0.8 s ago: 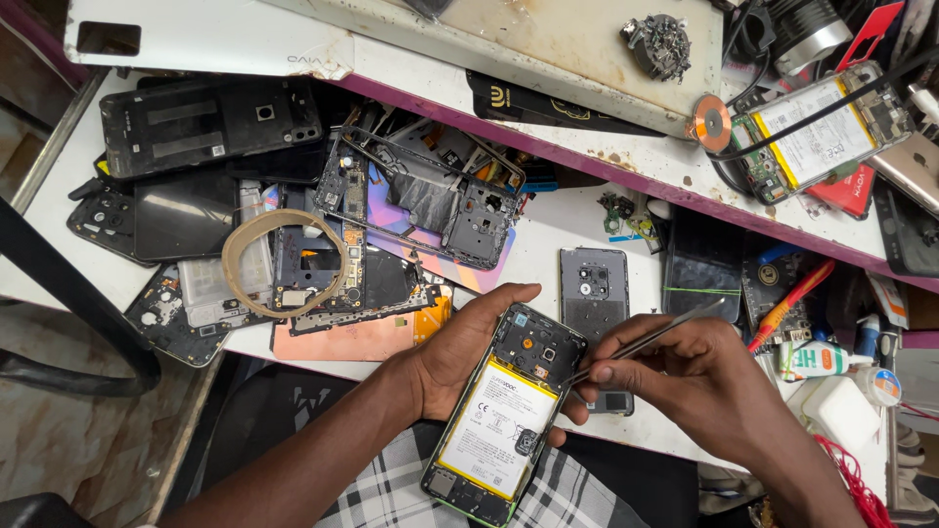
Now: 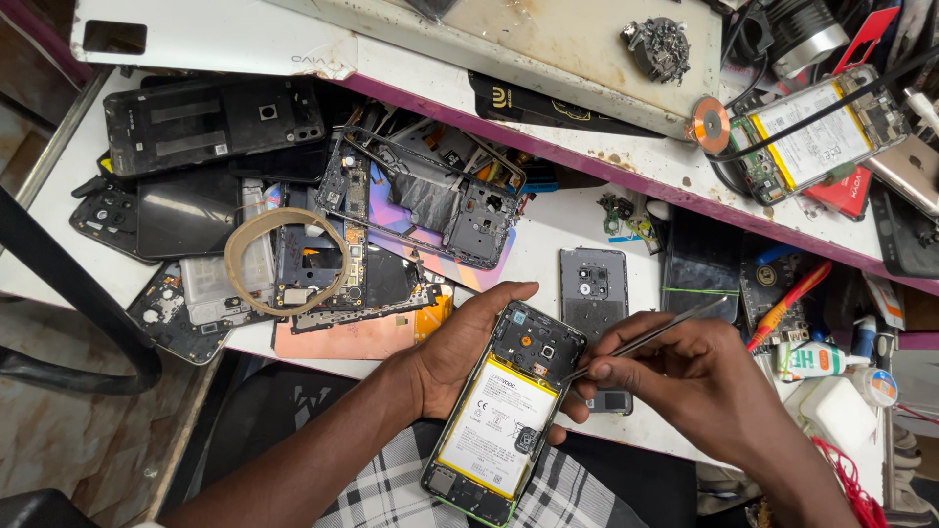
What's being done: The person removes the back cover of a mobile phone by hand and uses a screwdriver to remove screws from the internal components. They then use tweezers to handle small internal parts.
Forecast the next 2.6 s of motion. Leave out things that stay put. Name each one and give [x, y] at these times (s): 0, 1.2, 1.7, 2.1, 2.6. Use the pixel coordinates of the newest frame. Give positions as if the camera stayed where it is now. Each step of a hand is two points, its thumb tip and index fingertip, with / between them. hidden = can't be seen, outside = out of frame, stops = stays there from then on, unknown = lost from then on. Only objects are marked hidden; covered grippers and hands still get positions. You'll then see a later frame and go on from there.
metal tweezers: [646, 337] [641, 362] [729, 301] [653, 304] [653, 304]
right hand: [603, 368]/[595, 361] [595, 385]/[583, 377] [714, 347]/[735, 353] [668, 351]/[687, 338] [652, 346]/[650, 309]

